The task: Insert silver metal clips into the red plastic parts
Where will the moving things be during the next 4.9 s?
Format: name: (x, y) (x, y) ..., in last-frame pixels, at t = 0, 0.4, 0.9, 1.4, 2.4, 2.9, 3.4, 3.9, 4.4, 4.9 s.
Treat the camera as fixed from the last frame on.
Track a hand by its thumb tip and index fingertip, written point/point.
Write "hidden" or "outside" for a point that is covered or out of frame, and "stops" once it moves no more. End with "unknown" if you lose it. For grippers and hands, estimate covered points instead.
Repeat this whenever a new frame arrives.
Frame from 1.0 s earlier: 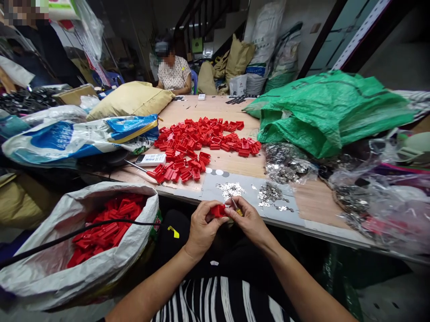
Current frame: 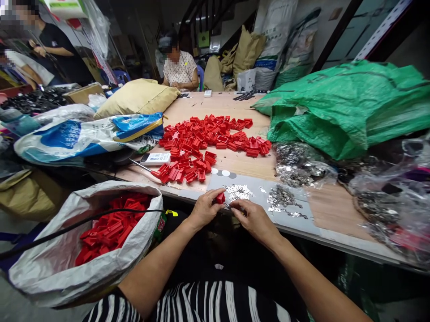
red plastic part: (220, 198) (220, 198) (221, 198) (215, 207) (217, 223) hidden hidden hidden hidden hidden
red plastic part: hidden hidden hidden hidden hidden hidden hidden (200, 210) (217, 224) (224, 226)
small yellow-handled screwdriver: (230, 207) (228, 205) (227, 205) (232, 213) (183, 215) (154, 215) (183, 216) (208, 216) (265, 185) (264, 186)
left hand: (224, 205)/(228, 189) (226, 206)/(229, 192) (225, 205)/(228, 193) (221, 207)/(215, 200) (211, 212)/(215, 215) (188, 217)/(197, 214) (191, 215)/(198, 217) (212, 223)/(199, 200) (227, 229)/(222, 212) (229, 227)/(225, 212)
right hand: (234, 209)/(229, 206) (234, 208)/(229, 208) (231, 206)/(227, 207) (237, 218)/(230, 207) (223, 225)/(218, 222) (151, 226)/(143, 206) (204, 188)/(199, 182) (204, 222)/(198, 222) (266, 189)/(263, 184) (265, 187)/(263, 185)

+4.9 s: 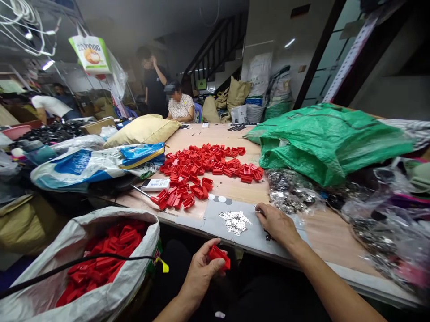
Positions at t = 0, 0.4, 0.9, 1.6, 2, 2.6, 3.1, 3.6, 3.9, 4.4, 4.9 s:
red plastic part: (219, 257) (216, 252) (212, 242) (213, 249) (215, 249) (215, 248) (219, 257) (218, 254) (219, 259) (217, 253) (210, 240)
small yellow-handled screwdriver: (258, 212) (259, 207) (236, 234) (227, 244) (227, 242) (230, 243) (233, 247) (234, 247) (234, 251) (234, 249) (248, 219)
left hand: (224, 257)/(220, 240) (224, 257)/(217, 244) (222, 250)/(215, 235) (221, 254)/(218, 239) (223, 255)/(219, 239) (222, 255)/(218, 238) (225, 261)/(226, 246) (226, 261)/(224, 245) (227, 267)/(224, 248) (221, 259)/(215, 243) (210, 242)/(206, 233)
right hand: (259, 213)/(257, 211) (258, 210)/(258, 210) (230, 238)/(230, 239) (225, 246)/(221, 248) (226, 245)/(222, 245) (227, 245)/(224, 245) (223, 250)/(229, 251) (222, 252)/(231, 251) (226, 258)/(232, 255) (230, 253)/(230, 250) (249, 220)/(250, 222)

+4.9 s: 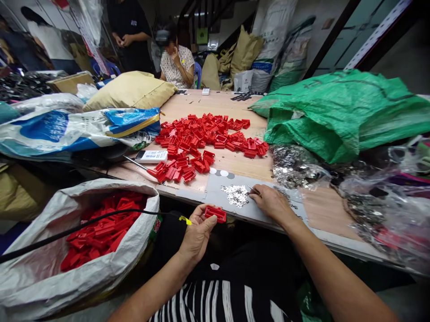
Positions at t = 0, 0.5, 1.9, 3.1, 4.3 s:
red plastic part: (216, 214) (215, 212) (217, 211) (216, 199) (216, 200)
small yellow-handled screwdriver: (250, 193) (250, 195) (233, 212) (223, 206) hidden
left hand: (216, 216)/(211, 206) (215, 212)/(212, 198) (221, 214)/(218, 198) (220, 207)/(224, 193) (220, 208)/(223, 196)
right hand: (252, 194)/(252, 196) (243, 199)/(245, 202) (234, 216)/(228, 212) (229, 208)/(223, 208) (226, 208)/(221, 207)

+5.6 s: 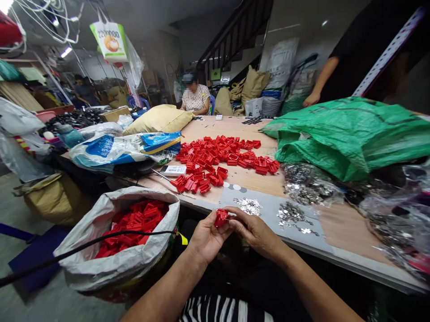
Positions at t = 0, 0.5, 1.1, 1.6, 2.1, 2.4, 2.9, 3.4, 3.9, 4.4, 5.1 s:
red plastic part: hidden hidden hidden hidden (211, 207) (220, 221) (227, 218) (228, 220) (230, 221) (226, 222) (226, 223)
small yellow-handled screwdriver: (231, 215) (204, 206) (178, 198) (204, 203) (229, 209) (244, 212) (266, 203) (258, 209) (240, 216) (236, 220) (236, 228)
left hand: (216, 209)/(222, 211) (209, 211)/(215, 212) (188, 217)/(204, 217) (197, 217)/(210, 215) (213, 212)/(210, 205) (221, 216)/(220, 214) (227, 217)/(225, 207) (225, 217)/(225, 207) (228, 222)/(229, 214) (219, 211)/(226, 214) (221, 211)/(229, 211)
right hand: (231, 218)/(221, 210) (223, 211)/(220, 221) (175, 203)/(171, 197) (206, 200)/(203, 196) (218, 209)/(212, 205) (242, 213)/(238, 209) (264, 207)/(265, 209) (252, 210)/(251, 210) (238, 215)/(237, 217) (236, 221)/(234, 223) (236, 228)/(232, 231)

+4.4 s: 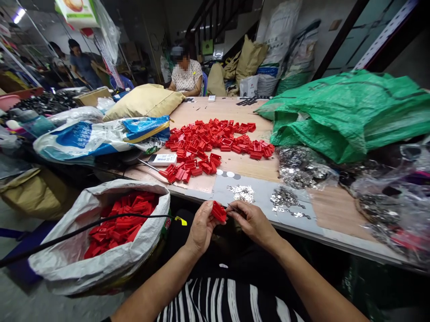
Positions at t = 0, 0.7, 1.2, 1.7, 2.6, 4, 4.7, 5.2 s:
red plastic part: (219, 213) (219, 215) (224, 217) (222, 212) (225, 215) (226, 216) (225, 210) (225, 201)
small yellow-handled screwdriver: (230, 210) (230, 218) (260, 209) (283, 202) hidden (273, 200) (271, 199) (269, 199)
left hand: (212, 203)/(220, 205) (214, 202)/(223, 201) (225, 214)/(227, 205) (225, 216)/(219, 205) (228, 219)/(221, 207) (230, 219)/(222, 208) (230, 215)/(222, 204) (229, 204)/(226, 195)
right hand: (230, 211)/(228, 213) (230, 219)/(226, 221) (235, 218)/(233, 218) (282, 202)/(280, 203) (281, 211)/(280, 212) (270, 201)/(268, 201) stops

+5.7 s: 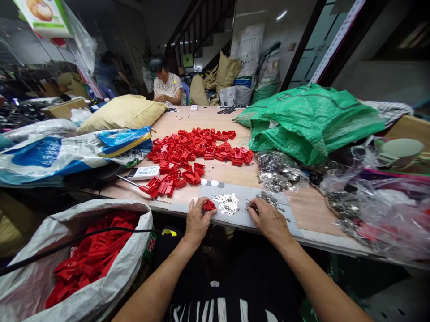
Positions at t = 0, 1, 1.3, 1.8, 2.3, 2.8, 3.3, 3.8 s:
red plastic part: (209, 206) (208, 207) (210, 215) (213, 224) stops
small yellow-handled screwdriver: (251, 206) (245, 206) (231, 214) (226, 221) (228, 223) (232, 221) stops
left hand: (213, 209)/(211, 201) (214, 210)/(209, 202) (215, 220)/(210, 208) (219, 228)/(217, 215) (217, 229)/(214, 216) (219, 233)/(217, 219) (218, 229)/(214, 216) (217, 231)/(214, 217)
right hand: (252, 207)/(251, 208) (241, 207)/(241, 207) (230, 216)/(227, 216) (224, 221)/(219, 223) (228, 219)/(228, 220) (221, 225)/(228, 226) stops

